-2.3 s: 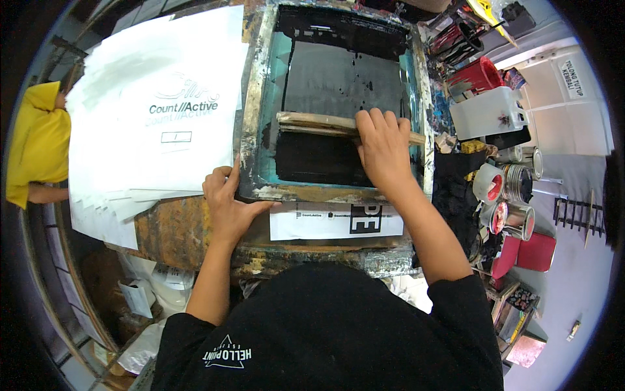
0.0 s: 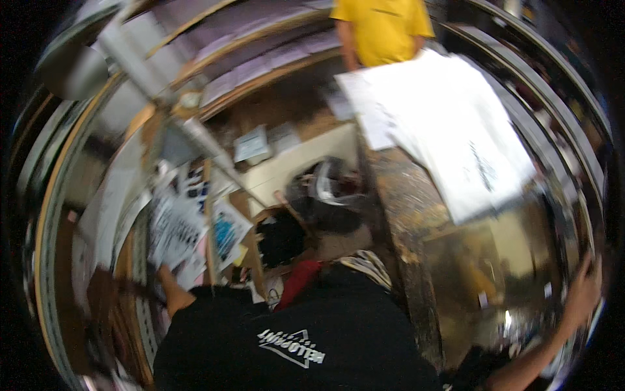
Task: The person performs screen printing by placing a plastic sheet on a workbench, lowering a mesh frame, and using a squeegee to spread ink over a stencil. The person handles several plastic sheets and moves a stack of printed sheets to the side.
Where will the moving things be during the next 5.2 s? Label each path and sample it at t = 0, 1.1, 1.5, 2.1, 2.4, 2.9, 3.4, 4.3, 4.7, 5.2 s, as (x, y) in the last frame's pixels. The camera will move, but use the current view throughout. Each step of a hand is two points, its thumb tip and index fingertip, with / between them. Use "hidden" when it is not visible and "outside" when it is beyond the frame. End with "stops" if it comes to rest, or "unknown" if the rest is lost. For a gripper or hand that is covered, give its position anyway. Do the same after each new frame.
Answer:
wooden mesh printing screen frame: (576, 225) (566, 224) (561, 226) (570, 241) (582, 240) (581, 239) (545, 259) (516, 262) (517, 264) (539, 260)
wooden squeegee: hidden (585, 228) (578, 235) (584, 240) (574, 249) (558, 263) (541, 275) (504, 276) (488, 289) (524, 280)
white Count//Active plastic sheet: (480, 164) (476, 174) (476, 167) (507, 239) (515, 263) (514, 270) (511, 275) hidden hidden hidden
left hand: (162, 253)/(161, 250) (464, 201)/(470, 195) (473, 189)/(471, 186) (495, 273)/(509, 261) (493, 305)/(512, 292) (495, 317)/(514, 301) (495, 234)/(503, 200) (446, 259)/(465, 220) (447, 259)/(467, 219) (492, 241)/(496, 199)
right hand: (589, 261)/(601, 258) (588, 247)/(592, 264) (580, 251)/(585, 265) (588, 245)/(588, 266) (601, 235)/(596, 264) (600, 235)/(594, 262) (534, 284)/(548, 284) (503, 290)/(511, 281) (491, 299)/(496, 290) (517, 282)/(530, 289)

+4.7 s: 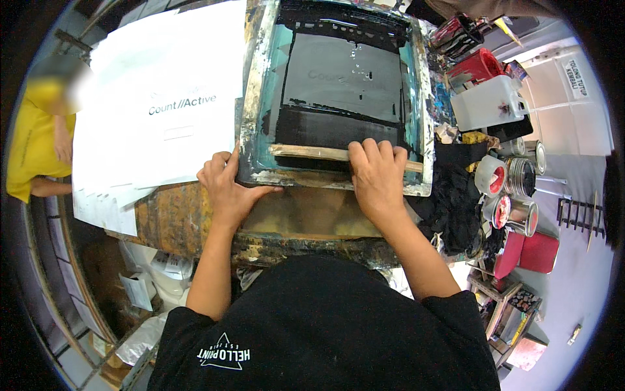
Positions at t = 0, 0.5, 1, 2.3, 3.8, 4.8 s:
wooden mesh printing screen frame: (340, 90) (351, 82) outside (331, 10) outside (341, 93)
wooden squeegee: (344, 156) (363, 129) hidden outside outside (343, 139)
white Count//Active plastic sheet: hidden hidden (343, 96) (58, 126) stops
white Count//Active plastic sheet: (183, 109) (183, 109) (183, 109) (197, 110) (354, 96) hidden
left hand: (278, 192)/(240, 145) (269, 158)/(219, 113) (298, 36)/(286, 33) (235, 142)/(226, 116) (376, 167)/(375, 122) (273, 196)/(238, 146)
right hand: (360, 156)/(352, 145) (358, 143)/(387, 127) outside outside outside (362, 145)/(355, 135)

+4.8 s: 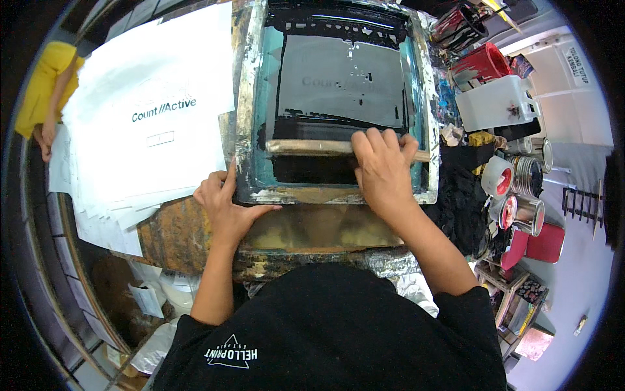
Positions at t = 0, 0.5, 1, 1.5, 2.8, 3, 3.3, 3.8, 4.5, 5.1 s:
wooden mesh printing screen frame: (340, 98) (343, 90) (339, 85) outside (313, 14) (325, 15) (427, 24) (396, 2) (347, 93) (336, 91)
wooden squeegee: (345, 149) (354, 134) (396, 15) hidden outside outside outside outside (362, 120) (344, 120)
white Count//Active plastic sheet: hidden hidden (369, 151) (346, 100) (116, 164) stops
white Count//Active plastic sheet: (164, 117) (164, 117) (164, 117) (164, 117) (173, 122) (253, 111) (339, 96) (353, 99) hidden hidden
left hand: (275, 209)/(235, 161) (276, 201)/(231, 155) (227, 73)/(216, 77) (291, 33)/(282, 27) (201, 130)/(206, 111) (293, 131)/(294, 109) (371, 142)/(376, 120) (385, 151)/(389, 120) (266, 189)/(222, 136) (278, 206)/(237, 159)
right hand: (365, 154)/(356, 144) (371, 148)/(368, 133) (434, 18)/(476, 43) unknown

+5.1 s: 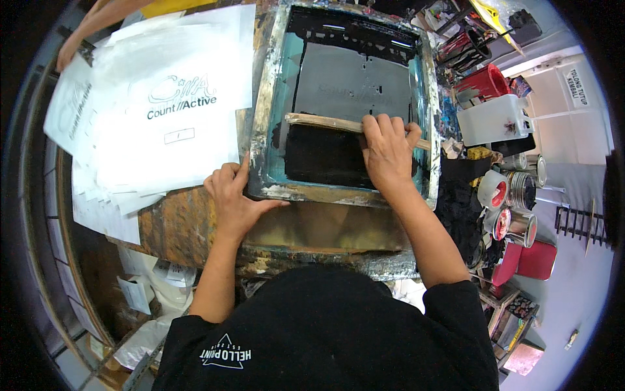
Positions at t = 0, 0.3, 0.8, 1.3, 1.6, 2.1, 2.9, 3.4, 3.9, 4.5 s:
wooden mesh printing screen frame: (349, 100) (348, 103) (366, 107) (355, 45) (365, 25) (336, 38) (344, 32) (424, 45) (417, 34) (350, 102)
wooden squeegee: (354, 127) (353, 152) (365, 173) (410, 12) (406, 5) outside outside outside outside (358, 152)
white Count//Active plastic sheet: hidden hidden hidden (385, 123) (371, 109) (237, 126) outside stops
white Count//Active plastic sheet: (182, 112) (182, 112) (182, 112) (182, 112) (182, 112) (187, 112) (197, 112) (344, 104) (367, 110) hidden
left hand: (284, 205)/(248, 155) (281, 204)/(249, 154) (285, 188)/(239, 135) (279, 50)/(277, 41) (311, 43)/(301, 29) (149, 123)/(153, 124) (226, 131)/(227, 110) (376, 148)/(382, 127) (383, 143)/(386, 111) (280, 200)/(245, 153)
right hand: (371, 137)/(367, 125) (371, 158)/(365, 150) (360, 190)/(382, 169) outside/(485, 44) outside/(480, 26) (449, 10)/(469, 6) (447, 5)/(479, 16) outside/(495, 53) outside/(493, 42) (369, 168)/(372, 148)

